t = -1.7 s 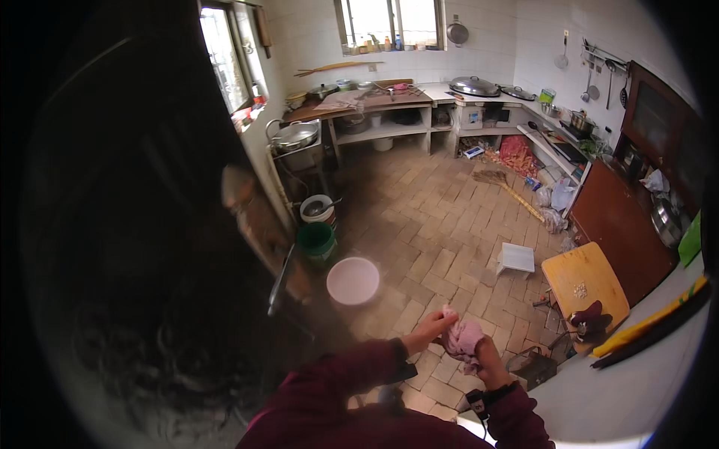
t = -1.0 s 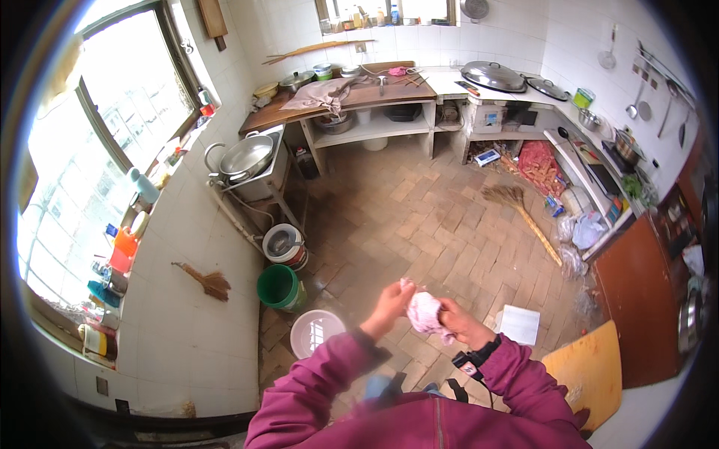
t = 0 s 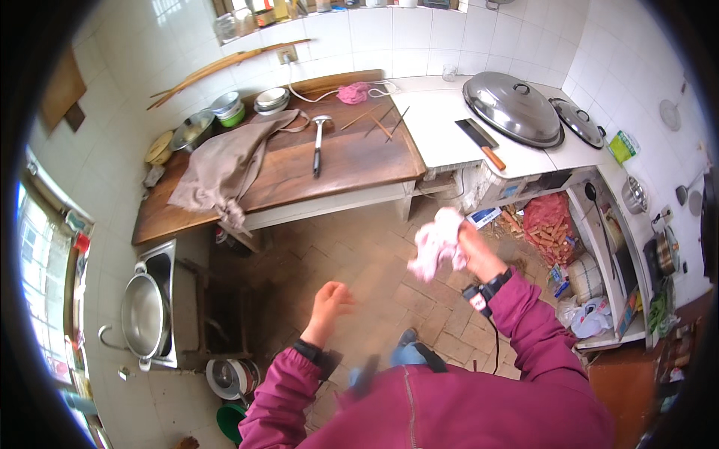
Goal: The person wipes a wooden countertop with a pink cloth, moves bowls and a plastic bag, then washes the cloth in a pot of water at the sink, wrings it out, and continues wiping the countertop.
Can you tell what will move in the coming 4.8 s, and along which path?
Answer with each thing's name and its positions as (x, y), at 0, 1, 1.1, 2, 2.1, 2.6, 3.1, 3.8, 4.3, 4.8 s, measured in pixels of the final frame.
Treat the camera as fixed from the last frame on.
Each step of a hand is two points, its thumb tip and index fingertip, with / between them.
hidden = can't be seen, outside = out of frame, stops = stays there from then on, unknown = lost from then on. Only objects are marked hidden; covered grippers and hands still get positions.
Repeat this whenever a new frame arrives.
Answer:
light pink cloth: (438, 241) (428, 151) (431, 156) (434, 133) (430, 135) (426, 137) (459, 136) (560, 214) (605, 239) (613, 198)
bunch of chopsticks: (377, 121) (377, 121) (377, 121) (384, 124) (384, 123) (392, 121) (450, 138) (598, 210) (630, 217) (643, 196)
left hand: (343, 286)/(346, 290) (364, 148)/(346, 139) (369, 144)/(346, 133) (378, 150)/(371, 149) (381, 150)/(372, 149) (391, 147)/(385, 151) (431, 163)/(432, 158) (547, 190)/(554, 215) (604, 234)/(595, 246) (618, 196)/(614, 203)
right hand: (448, 225)/(438, 220) (426, 163)/(424, 146) (435, 170)/(428, 156) (438, 125)/(428, 129) (434, 126)/(424, 131) (429, 129)/(421, 133) (476, 126)/(473, 129) (569, 215)/(566, 216) (603, 227)/(601, 231) (643, 240)/(639, 236)

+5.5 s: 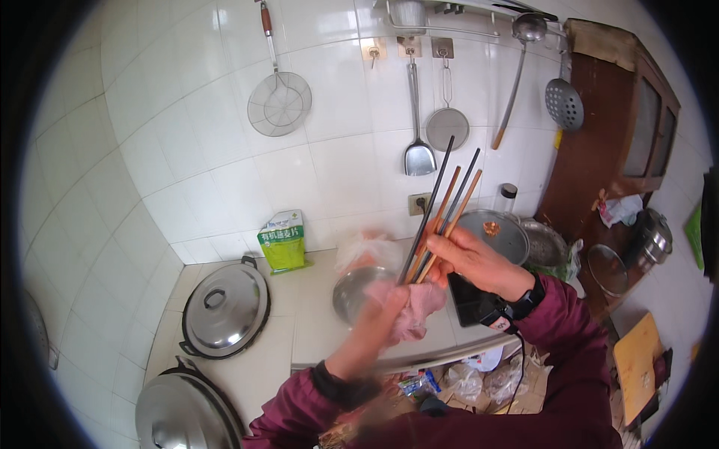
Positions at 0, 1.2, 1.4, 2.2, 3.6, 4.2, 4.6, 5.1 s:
light pink cloth: (411, 309) (344, 295) (333, 306) (330, 224) outside outside outside hidden
bunch of chopsticks: (442, 216) outside outside hidden hidden hidden hidden hidden
left hand: (402, 284)/(422, 289) (336, 254)/(356, 263) (321, 275)/(342, 284) (301, 228)/(324, 237) outside unknown
right hand: (432, 240)/(417, 240) outside outside unknown

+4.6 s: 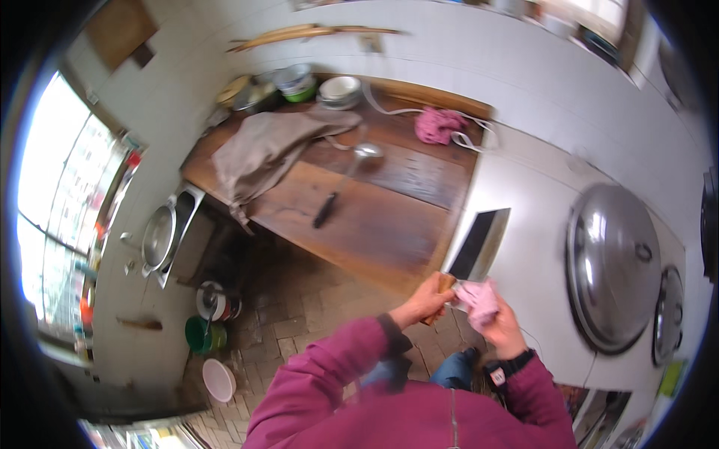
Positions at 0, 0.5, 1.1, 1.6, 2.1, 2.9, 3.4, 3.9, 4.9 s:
light pink cloth: (479, 302) (450, 250) (450, 241) (450, 241) (450, 241) (450, 241) (450, 241) (441, 257) (394, 153)
cleaver with wooden handle: (475, 253) (408, 172) (419, 77) (410, 76) (407, 73) stops
steel ladle with black handle: (346, 181) (346, 181) (346, 181) (355, 191) (358, 194) (359, 190) (353, 179) (342, 159) (357, 177)
left hand: (456, 291)/(449, 283) (412, 236)/(414, 240) (335, 198)/(331, 189) (336, 214)/(335, 201) (339, 224)/(342, 211) (339, 221)/(342, 206) (337, 210)/(338, 195) (327, 176)/(342, 184) (329, 211)/(332, 201)
right hand: (494, 285)/(478, 281) (428, 201)/(416, 202) (440, 87)/(440, 80) (425, 77)/(422, 71) (425, 74)/(407, 63) (420, 73)/(404, 64) (420, 89)/(408, 73) (441, 265)/(444, 245) (404, 165)/(405, 152)

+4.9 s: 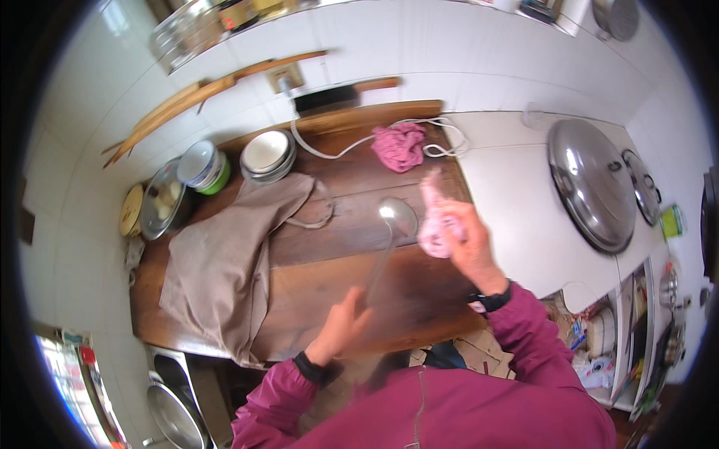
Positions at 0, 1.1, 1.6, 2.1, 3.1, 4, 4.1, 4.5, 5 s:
light pink cloth: (438, 222) (612, 374) (625, 370) (648, 347) hidden hidden hidden hidden hidden
steel ladle with black handle: (382, 260) (624, 360) (638, 344) (650, 314) hidden hidden hidden hidden hidden
left hand: (370, 312)/(364, 298) (578, 385)/(572, 385) (607, 375)/(609, 374) (638, 328)/(639, 325) unknown
right hand: (447, 228)/(446, 214) (621, 365)/(622, 359) (622, 363)/(628, 355) (643, 347)/(646, 337) unknown

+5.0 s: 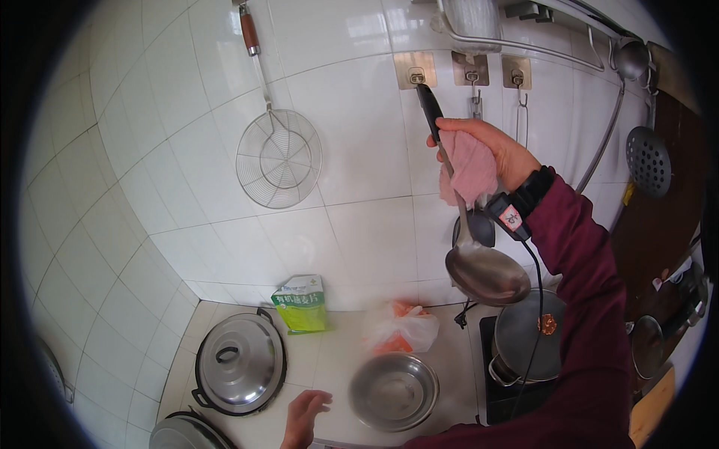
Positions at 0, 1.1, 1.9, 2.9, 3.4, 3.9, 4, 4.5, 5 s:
light pink cloth: (469, 167) (488, 152) (479, 171) (479, 314) hidden hidden hidden hidden hidden
steel ladle with black handle: (458, 200) (511, 161) (456, 181) (404, 221) hidden hidden hidden hidden hidden
left hand: (320, 398)/(326, 397) (328, 394)/(332, 393) (331, 405)/(335, 401) outside unknown
right hand: (460, 137)/(442, 123) (476, 92)/(461, 107) (458, 140)/(446, 144) (475, 275)/(472, 270) unknown

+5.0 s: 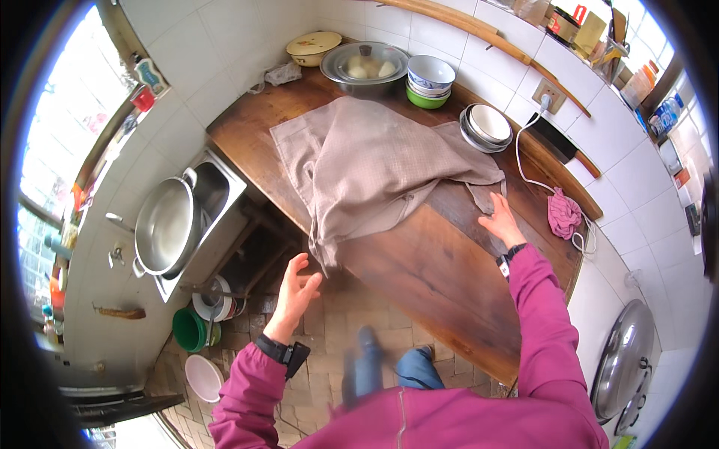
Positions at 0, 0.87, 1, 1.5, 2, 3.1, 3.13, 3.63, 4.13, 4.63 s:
brown-grey apron: (368, 166) (367, 164) (364, 150) (314, 76) (129, 148) outside hidden hidden hidden hidden
left hand: (319, 275)/(307, 255) (306, 223)/(313, 217) (292, 202)/(303, 196) (209, 120)/(219, 110) unknown
right hand: (480, 220)/(492, 193) (492, 132)/(488, 132) (486, 113)/(481, 114) outside outside unknown

